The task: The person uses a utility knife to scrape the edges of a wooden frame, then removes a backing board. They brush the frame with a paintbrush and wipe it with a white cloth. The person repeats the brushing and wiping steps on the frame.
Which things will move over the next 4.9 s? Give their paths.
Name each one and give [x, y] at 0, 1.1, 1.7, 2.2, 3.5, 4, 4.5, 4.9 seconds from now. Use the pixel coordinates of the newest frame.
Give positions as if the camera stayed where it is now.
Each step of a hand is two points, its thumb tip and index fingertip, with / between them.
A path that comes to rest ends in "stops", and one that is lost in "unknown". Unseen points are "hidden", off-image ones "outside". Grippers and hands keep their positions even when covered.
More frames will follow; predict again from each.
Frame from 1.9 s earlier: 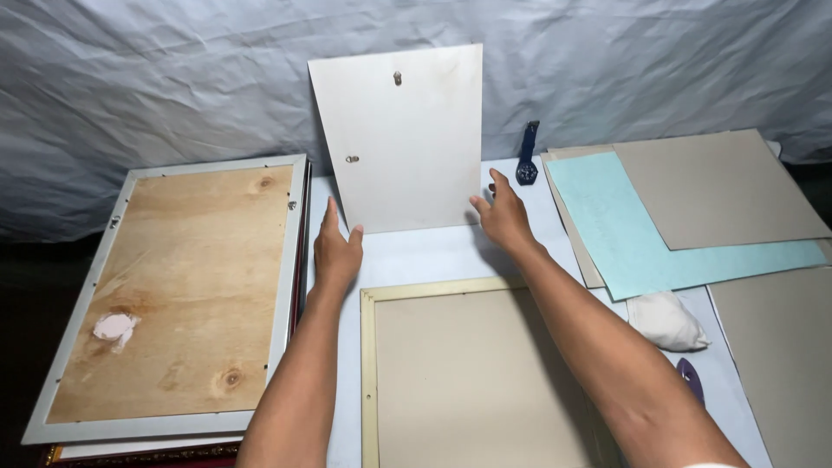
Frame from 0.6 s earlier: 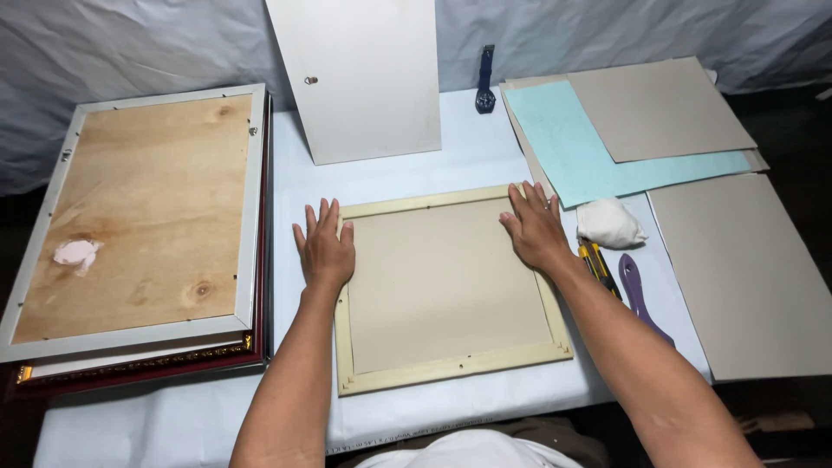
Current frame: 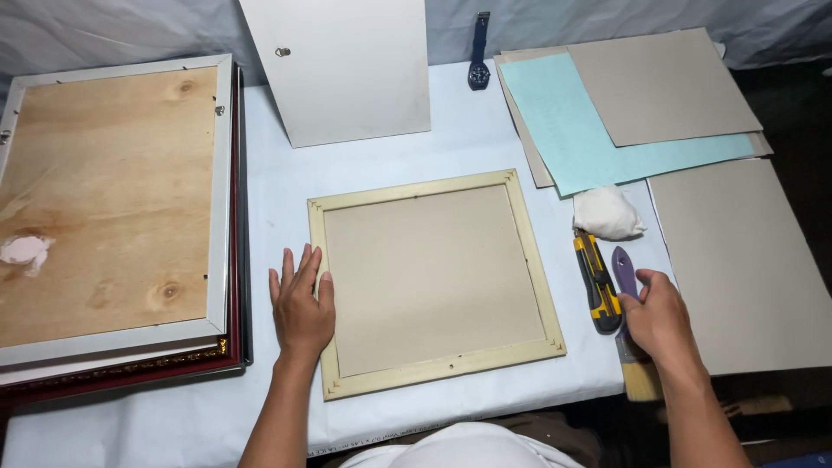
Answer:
purple-handled paintbrush: [633, 325] [677, 273] [574, 363] [422, 368] [623, 417] [310, 308] [519, 343] [656, 292]
left hand: [324, 278]/[318, 252] [325, 275]/[310, 251] [331, 301]/[315, 269] [316, 336]/[306, 307] [334, 332]/[320, 301] [230, 342]/[226, 292] [324, 293]/[311, 264] [338, 294]/[319, 268]
right hand: [627, 298]/[643, 278] [660, 253]/[670, 257] [559, 354]/[574, 362] [427, 377]/[409, 364] [631, 419]/[631, 418] [335, 343]/[302, 331] [528, 347]/[517, 341] [630, 247]/[662, 254]

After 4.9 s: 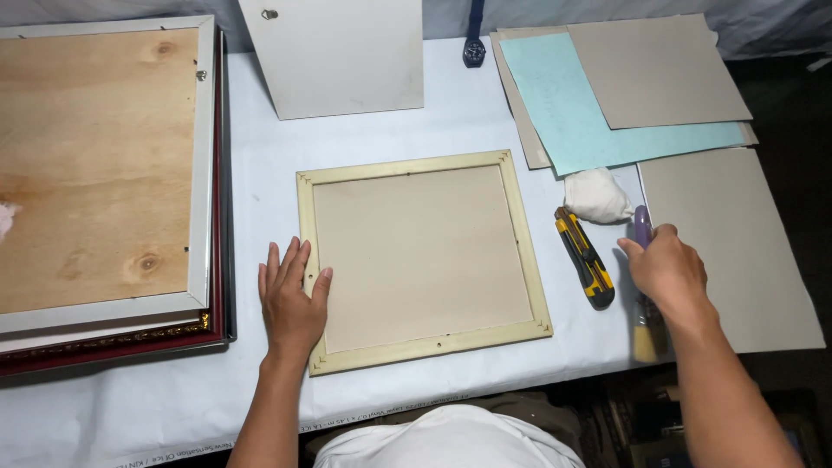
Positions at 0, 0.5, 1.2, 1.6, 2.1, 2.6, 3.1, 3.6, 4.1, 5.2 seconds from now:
tulip-print insert sheet with beige back: [420, 261] [422, 261] [418, 262] [427, 276] [381, 251] [402, 251] [402, 215] [466, 328] [418, 200] [732, 260]
left hand: [326, 272]/[308, 245] [316, 271]/[301, 264] [311, 277]/[328, 279] [358, 294]/[351, 303] [284, 262]/[286, 273] [303, 263]/[303, 259] [288, 294]/[275, 281] [334, 321]/[329, 309] [304, 265]/[300, 260] [324, 272]/[307, 237]
right hand: [624, 240]/[655, 248] [516, 261]/[525, 238] [511, 264]/[519, 237] [519, 269]/[514, 246] [524, 255]/[521, 232] [520, 257]/[518, 232] [521, 253]/[506, 205] [535, 287]/[522, 267] [623, 262]/[567, 226] [699, 261]/[733, 248]

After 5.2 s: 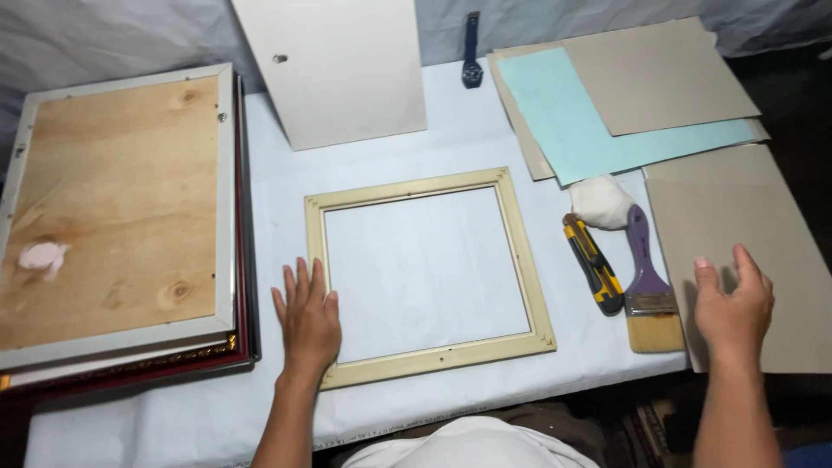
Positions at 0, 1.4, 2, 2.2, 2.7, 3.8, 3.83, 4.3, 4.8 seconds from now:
purple-handled paintbrush: [647, 282] [647, 282] [644, 283] [641, 285] [564, 193] [486, 192] [514, 188] [530, 188] [529, 199]
left hand: [332, 295]/[315, 262] [536, 244]/[525, 238] [313, 285]/[299, 262] [322, 286]/[307, 264] [319, 292]/[307, 262] [324, 284]/[312, 254] [325, 284]/[313, 255] [334, 287]/[315, 258] [324, 283]/[312, 256]
right hand: [705, 267]/[740, 252] [666, 275]/[714, 247] [630, 266]/[652, 237] [629, 275]/[650, 238] [557, 189]/[561, 175] [486, 196]/[481, 184] [508, 191]/[504, 179] [523, 188]/[532, 181] [520, 194]/[521, 194]

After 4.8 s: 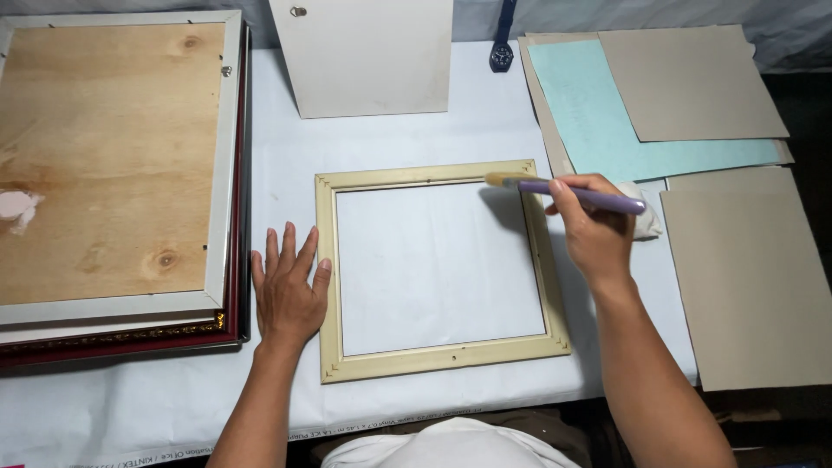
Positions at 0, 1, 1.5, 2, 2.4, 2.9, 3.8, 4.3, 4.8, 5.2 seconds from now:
purple-handled paintbrush: [562, 191] [491, 328] [478, 170] [437, 198] [410, 340] [371, 263] [425, 332] [568, 266] [431, 176] [448, 115]
left hand: [327, 259]/[315, 229] [322, 263]/[320, 230] [336, 224]/[333, 190] [334, 223]/[334, 191] [318, 226]/[323, 191] [318, 227]/[323, 194] [326, 226]/[323, 196] [325, 226]/[320, 195] [325, 226]/[321, 194] [327, 217]/[324, 188]
right hand: [549, 185]/[550, 185] [472, 323]/[493, 343] [466, 168]/[471, 157] [421, 196]/[422, 197] [396, 335]/[415, 354] [359, 272]/[370, 268] [404, 339]/[396, 323] [547, 267]/[546, 260] [422, 175]/[424, 165] [429, 109]/[433, 101]

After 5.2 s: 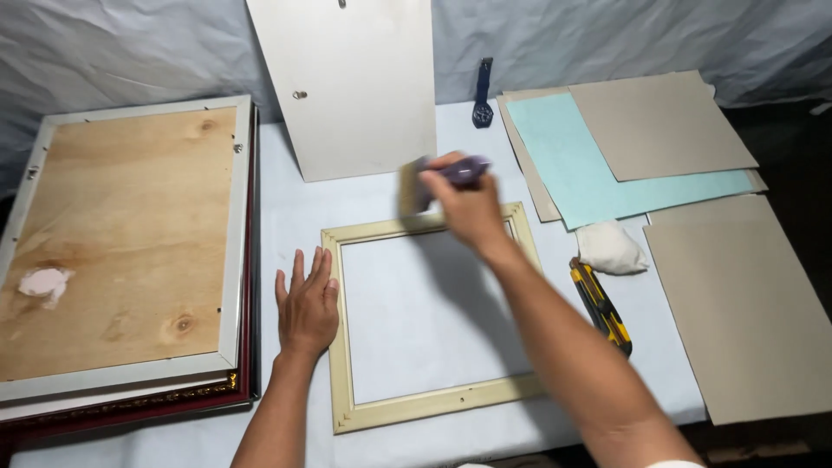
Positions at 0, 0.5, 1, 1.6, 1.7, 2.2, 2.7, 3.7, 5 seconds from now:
purple-handled paintbrush: [439, 179] [508, 172] [599, 374] [364, 279] [376, 269] [393, 286] [554, 285] [384, 416] [560, 311]
right hand: [420, 178]/[424, 169] [509, 165]/[508, 159] [580, 367]/[592, 382] [362, 283]/[365, 272] [360, 271]/[358, 263] [405, 295]/[404, 287] [546, 278]/[548, 287] [379, 413]/[380, 412] [550, 312]/[550, 309]

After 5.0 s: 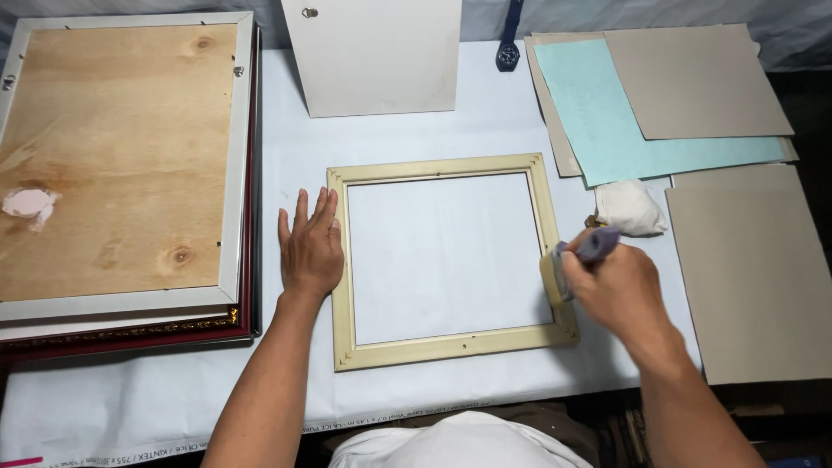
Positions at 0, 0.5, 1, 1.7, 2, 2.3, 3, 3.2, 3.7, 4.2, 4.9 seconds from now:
purple-handled paintbrush: [576, 263] [518, 242] [424, 229] [485, 174] [562, 155] [585, 318] [567, 219] [579, 270] [459, 208] [397, 293] [393, 218]
right hand: [566, 262]/[565, 260] [514, 238]/[508, 235] [415, 227]/[414, 219] [477, 173]/[474, 166] [550, 156]/[551, 148] [576, 293]/[587, 316] [564, 218]/[563, 224] [575, 265]/[572, 277] [444, 203]/[445, 194] [390, 287]/[391, 286] [387, 238]/[375, 222]

